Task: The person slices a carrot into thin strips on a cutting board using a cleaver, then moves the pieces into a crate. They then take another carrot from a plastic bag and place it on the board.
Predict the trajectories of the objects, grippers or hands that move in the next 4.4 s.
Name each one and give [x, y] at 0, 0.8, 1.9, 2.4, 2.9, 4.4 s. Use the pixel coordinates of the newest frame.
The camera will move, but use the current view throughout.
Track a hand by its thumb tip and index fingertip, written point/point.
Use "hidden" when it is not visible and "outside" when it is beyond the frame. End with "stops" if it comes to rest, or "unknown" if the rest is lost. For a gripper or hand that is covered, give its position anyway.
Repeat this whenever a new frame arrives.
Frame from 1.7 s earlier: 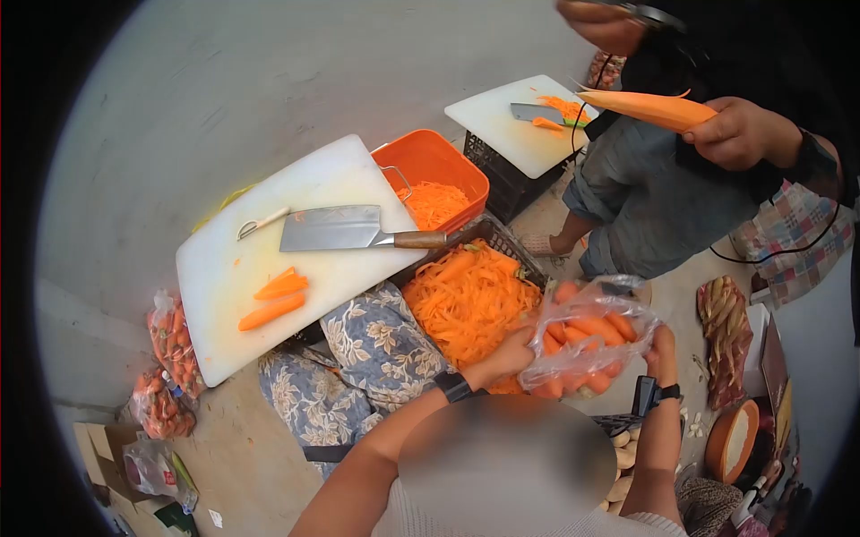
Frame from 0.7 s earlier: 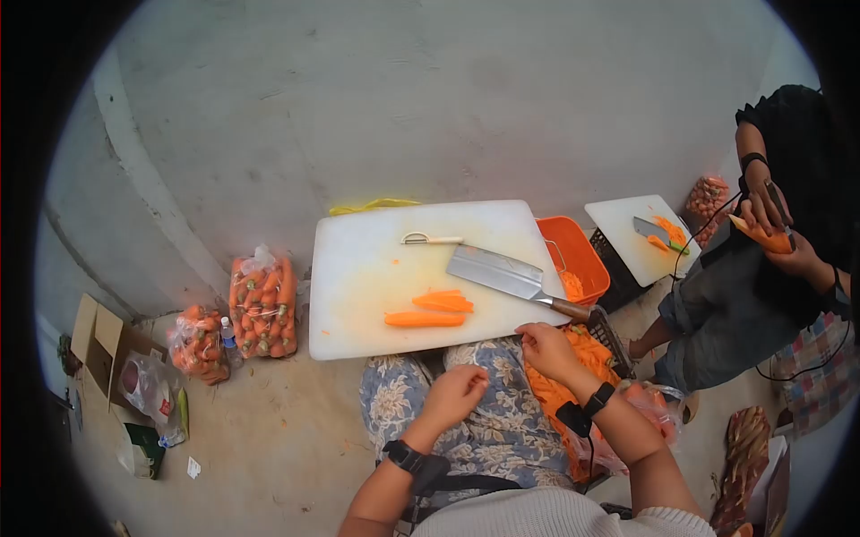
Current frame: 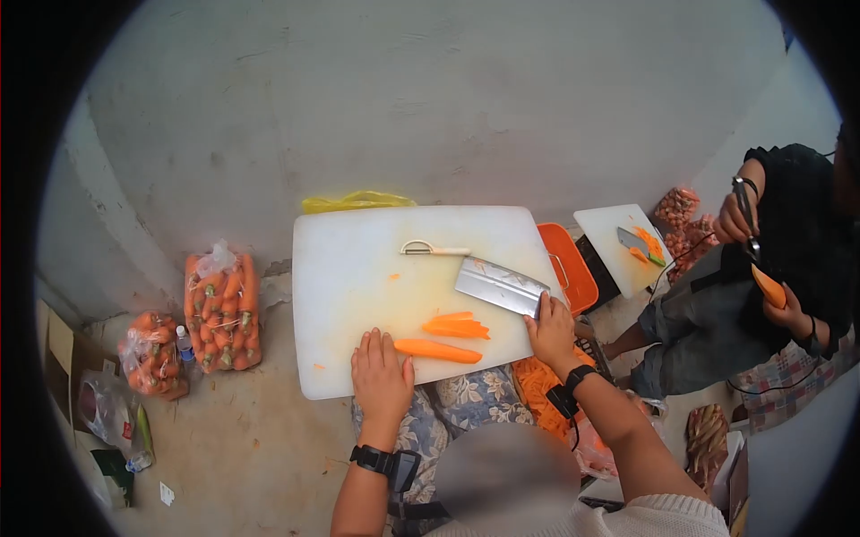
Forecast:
left hand: [407, 361]/[385, 335] [404, 359]/[386, 329] [399, 360]/[387, 334] [396, 361]/[385, 334] [395, 363]/[382, 336] [425, 366]/[413, 339]

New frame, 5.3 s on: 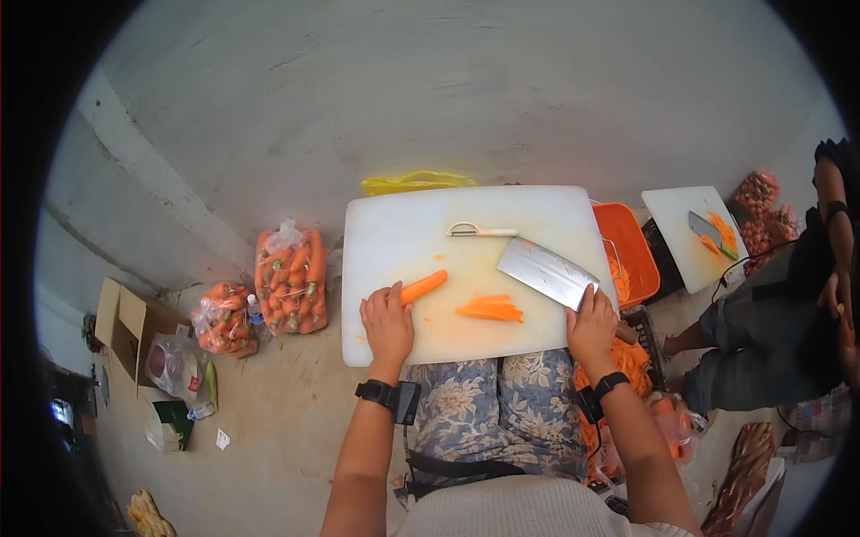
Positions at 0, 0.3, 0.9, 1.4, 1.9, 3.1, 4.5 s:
peeled carrot with pointed tip: [844, 342] [844, 342] [844, 342] [844, 342] [844, 342] [502, 283] [600, 357]
left hand: [408, 308]/[395, 285] [468, 327]/[460, 299] [506, 312]/[493, 296] [505, 324]/[494, 298] stops
right hand: [570, 312]/[593, 286] [568, 312]/[594, 288] [563, 310]/[587, 284] [568, 312]/[594, 288] [564, 312]/[588, 286] [513, 315]/[529, 289] [590, 356]/[591, 356]

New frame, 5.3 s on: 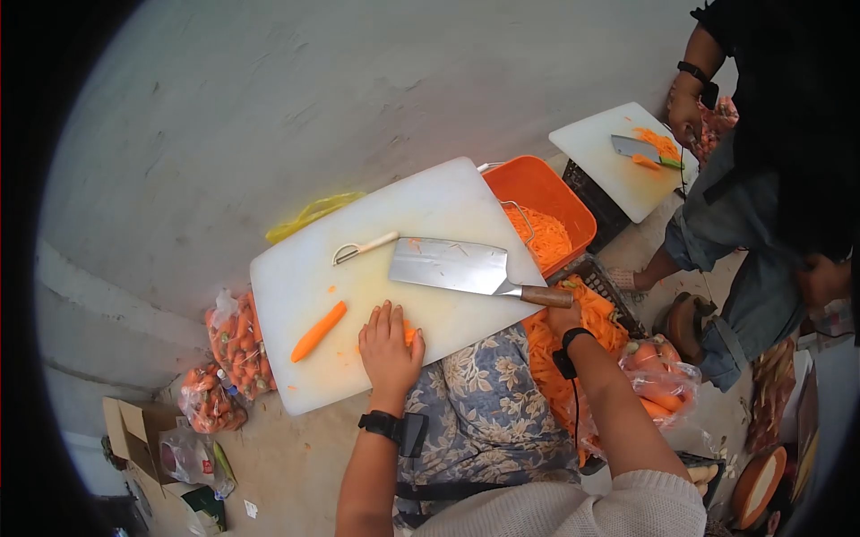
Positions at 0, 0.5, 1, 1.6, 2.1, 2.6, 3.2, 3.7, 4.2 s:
stack of carrot slices: [406, 333] [407, 334] [408, 333] [407, 333] [408, 333] [408, 333] [408, 333] [407, 333] [383, 339]
peeled carrot with pointed tip: hidden hidden hidden hidden hidden hidden [538, 331] [563, 329] hidden
right hand: [543, 310]/[549, 299] [555, 309]/[560, 300] [567, 295]/[574, 293] [589, 326]/[583, 316] [522, 312]/[555, 294] [537, 338]/[547, 307] [541, 357]/[550, 335] [559, 345]/[573, 340] [512, 301]/[516, 261]

